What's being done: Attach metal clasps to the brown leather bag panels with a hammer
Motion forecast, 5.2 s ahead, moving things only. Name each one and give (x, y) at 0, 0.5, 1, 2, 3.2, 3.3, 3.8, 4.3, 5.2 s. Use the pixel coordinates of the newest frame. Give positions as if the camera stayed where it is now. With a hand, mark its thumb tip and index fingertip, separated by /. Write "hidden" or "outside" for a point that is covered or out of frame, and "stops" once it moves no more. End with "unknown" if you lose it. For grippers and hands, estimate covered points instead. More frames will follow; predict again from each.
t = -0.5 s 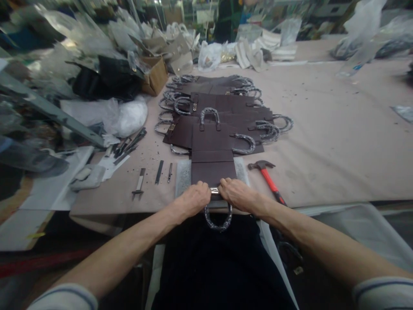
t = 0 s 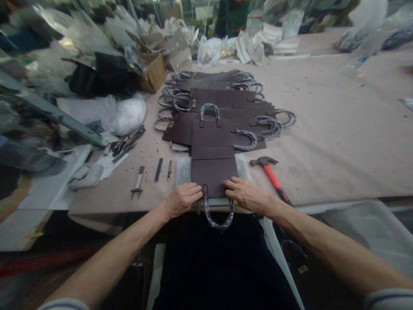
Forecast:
red and black claw hammer: (277, 185) (277, 185) (277, 185) (277, 185) (277, 185) (277, 185) (277, 185) (277, 185) (284, 171)
flat dark metal chisel punch: (158, 170) (158, 170) (158, 170) (175, 167) (206, 186) (206, 186) (209, 186) (210, 183) (213, 182)
left hand: (194, 194)/(201, 197) (196, 195)/(207, 192) (172, 179)/(178, 175) (183, 173)/(179, 170) (213, 187)/(213, 185) (212, 186)/(213, 184) (214, 186)/(215, 185) stops
right hand: (229, 195)/(230, 197) (231, 196)/(225, 194) (225, 191)/(224, 188) (225, 192)/(223, 190) (227, 192)/(224, 189) (227, 192)/(224, 189) (227, 191)/(224, 190) (225, 193)/(224, 189) (279, 173)/(275, 186)

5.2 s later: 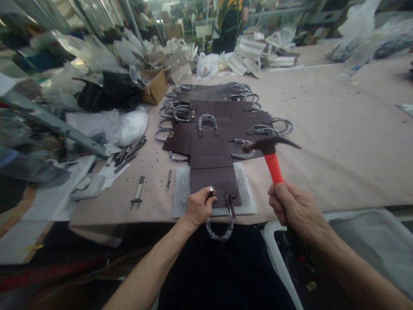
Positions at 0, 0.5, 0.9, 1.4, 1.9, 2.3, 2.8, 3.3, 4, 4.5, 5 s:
red and black claw hammer: (278, 182) (284, 200) (252, 213) (274, 190) (271, 194) stops
right hand: (273, 184)/(272, 197) (269, 205)/(271, 215) (251, 212)/(262, 222) (270, 190)/(271, 192) (229, 197)/(223, 190) (224, 200)/(223, 190) (225, 201)/(222, 190) (225, 201)/(223, 190) (225, 200)/(223, 190) (224, 201)/(223, 191) (270, 199)/(271, 201)

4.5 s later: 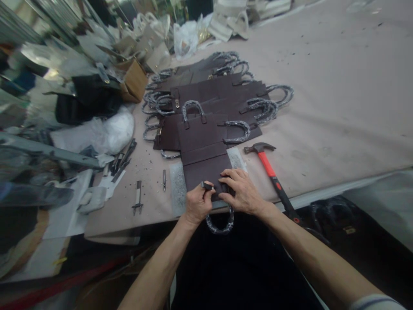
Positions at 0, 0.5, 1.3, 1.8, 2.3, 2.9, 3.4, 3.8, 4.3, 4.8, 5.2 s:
red and black claw hammer: (273, 177) (271, 177) (254, 204) (273, 181) (277, 173) stops
flat dark metal chisel punch: (207, 186) (208, 186) (211, 186) (210, 185) (211, 186) (162, 166) (153, 177) (152, 184) stops
left hand: (210, 189)/(213, 187) (212, 189)/(214, 187) (213, 189)/(215, 188) (213, 189)/(215, 188) (213, 190)/(215, 186) (169, 168)/(170, 168) (154, 184)/(152, 187) (192, 197)/(195, 191) (205, 218)/(207, 223) (153, 190)/(156, 191) (167, 180)/(162, 182)
right hand: (221, 194)/(218, 183) (271, 182)/(272, 185) (257, 209)/(271, 219) (267, 189)/(281, 202) (238, 176)/(237, 166) (221, 192)/(215, 182) (221, 191)/(216, 182) (222, 185)/(219, 179) (216, 133)/(216, 134) (218, 159)/(220, 154) (219, 163)/(219, 159)

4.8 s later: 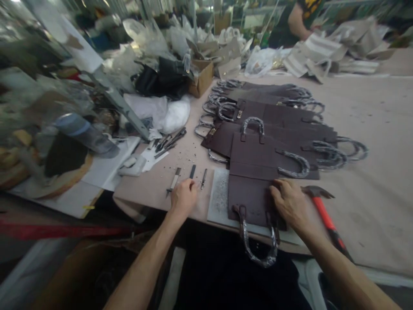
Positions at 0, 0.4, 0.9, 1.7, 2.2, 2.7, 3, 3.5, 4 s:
red and black claw hammer: (330, 226) (330, 226) (330, 226) (330, 226) (330, 226) (340, 236) (361, 254) (332, 258) (338, 223)
thin round metal hole punch: (203, 179) (205, 174) (230, 190) (253, 205) (256, 208) (258, 211) (261, 214) stops
left hand: (197, 185)/(197, 188) (207, 181)/(204, 181) (239, 194)/(230, 186) (256, 206)/(258, 209) (259, 212)/(261, 214) (261, 214)/(264, 215) stops
right hand: (272, 187)/(273, 182) (274, 191)/(272, 186) (274, 192)/(272, 187) (275, 193)/(273, 188) (298, 196)/(293, 191) (324, 228)/(329, 230) (341, 252)/(344, 261) (336, 262)/(341, 276) (330, 222)/(327, 223)

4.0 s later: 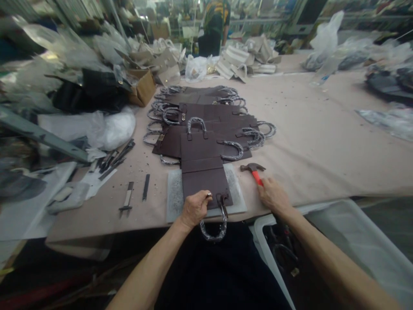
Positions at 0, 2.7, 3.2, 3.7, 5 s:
thin round metal hole punch: (208, 196) hidden (158, 198) stops
brown leather bag panel with handles: (202, 164) outside outside hidden hidden
brown leather bag panel with handles: (172, 143) (172, 143) (172, 143) (172, 143) (208, 136)
right hand: (258, 184)/(258, 186) (27, 304)/(43, 289) (110, 270)/(118, 260) (214, 194)/(211, 189) (257, 120)/(254, 117)

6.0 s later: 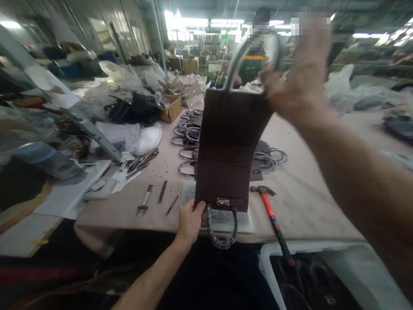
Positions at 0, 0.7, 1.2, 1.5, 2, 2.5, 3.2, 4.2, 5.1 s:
wide two-pronged metal punch: (146, 199) (146, 199) (146, 199) (149, 188) (148, 194) (189, 206) (187, 202) (191, 208) (198, 203)
brown leather bag panel with handles: (225, 157) (216, 179) stops
left hand: (203, 199)/(202, 206) (204, 217)/(200, 226) (187, 206)/(184, 212) (156, 191)/(150, 193) (156, 200)/(146, 201) (197, 208)/(195, 205) (198, 205)/(195, 203) (200, 208)/(199, 207) (203, 206)/(205, 205)
right hand: (257, 93)/(263, 105) (222, 218)/(220, 207) (221, 214)/(220, 205) stops

